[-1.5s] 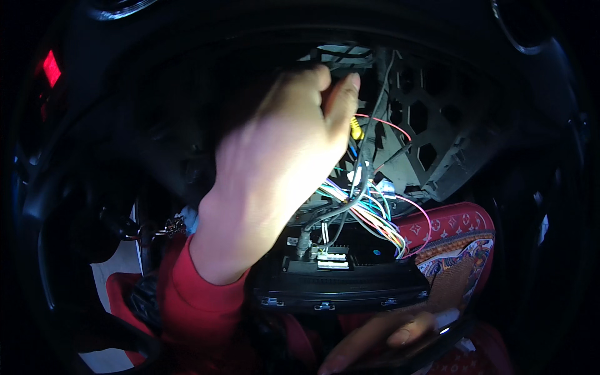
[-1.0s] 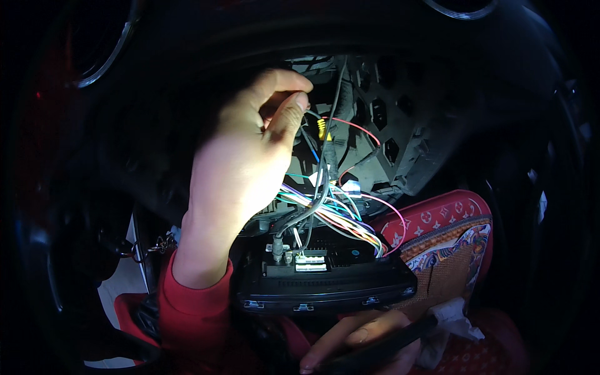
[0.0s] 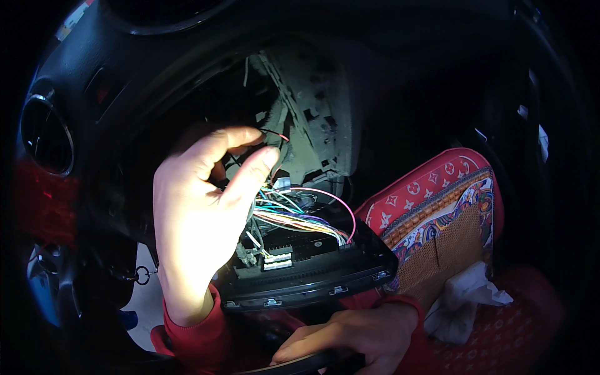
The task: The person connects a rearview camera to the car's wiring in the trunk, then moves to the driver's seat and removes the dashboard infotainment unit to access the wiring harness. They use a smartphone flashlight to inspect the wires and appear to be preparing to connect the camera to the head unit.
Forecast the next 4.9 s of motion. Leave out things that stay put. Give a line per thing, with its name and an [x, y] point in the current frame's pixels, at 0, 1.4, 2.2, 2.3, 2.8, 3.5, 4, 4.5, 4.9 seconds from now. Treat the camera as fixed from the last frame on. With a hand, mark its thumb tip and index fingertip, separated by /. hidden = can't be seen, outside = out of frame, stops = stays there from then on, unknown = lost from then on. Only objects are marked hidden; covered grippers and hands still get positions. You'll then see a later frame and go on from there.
black smartphone: [302, 364] [307, 341] [294, 341] [296, 341] [290, 339] [291, 346] outside outside outside
camera cable with yellow RCA plug and red lead: [274, 138] [264, 135] [263, 141] [263, 141] [260, 146] [257, 155] [210, 148] [206, 115] [247, 130]
left hand: [267, 148]/[249, 134] [279, 140]/[268, 136] [259, 134]/[261, 131] [257, 134]/[260, 130] [263, 149]/[264, 140] [253, 142]/[257, 136] [201, 110]/[209, 102] [208, 83]/[211, 73] [247, 117]/[231, 101]
right hand: outside/[286, 339] outside/[279, 321] outside/[292, 290] outside/[295, 290] outside/[279, 319] outside/[273, 325] outside outside outside

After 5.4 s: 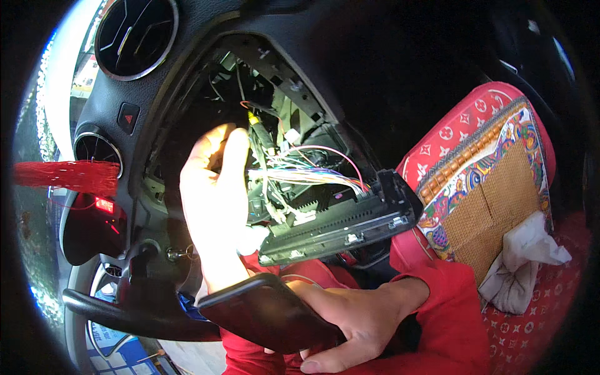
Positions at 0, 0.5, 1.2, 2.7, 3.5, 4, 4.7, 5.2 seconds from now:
black smartphone: [267, 314] [270, 291] [274, 316] [284, 312] [281, 294] [275, 289] [278, 292] [281, 296]
camera cable with yellow RCA plug and red lead: [254, 120] [254, 120] [254, 120] [234, 127] [236, 133] [248, 143] [238, 134] [236, 140]
left hand: [242, 133]/[234, 128] [241, 145]/[234, 126] [240, 150]/[236, 131] [243, 126]/[249, 128] [226, 131]/[249, 124] [233, 130]/[231, 129] [252, 154]/[249, 134] [258, 153]/[248, 137]
right hand: [306, 368]/[255, 301] [311, 346]/[260, 257] [314, 356]/[258, 296] [328, 356]/[264, 289] [322, 344]/[282, 232] [315, 346]/[265, 227] [319, 342]/[291, 219] [323, 342]/[286, 240]

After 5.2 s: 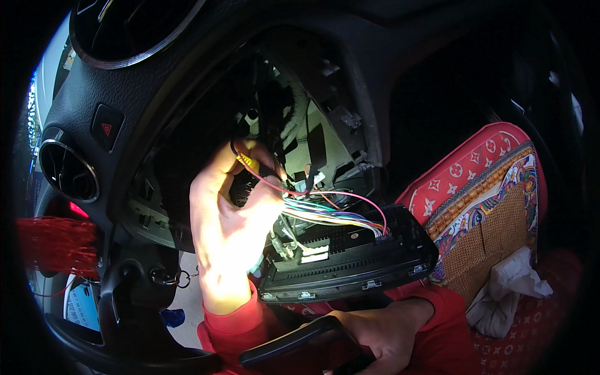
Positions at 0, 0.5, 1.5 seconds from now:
camera cable with yellow RCA plug and red lead: [250, 164] [261, 153] [245, 161]
left hand: [278, 183]/[268, 163] [280, 169]/[278, 159] [270, 170]/[272, 138]
right hand: outside/[322, 303] outside/[323, 307] outside/[286, 323]

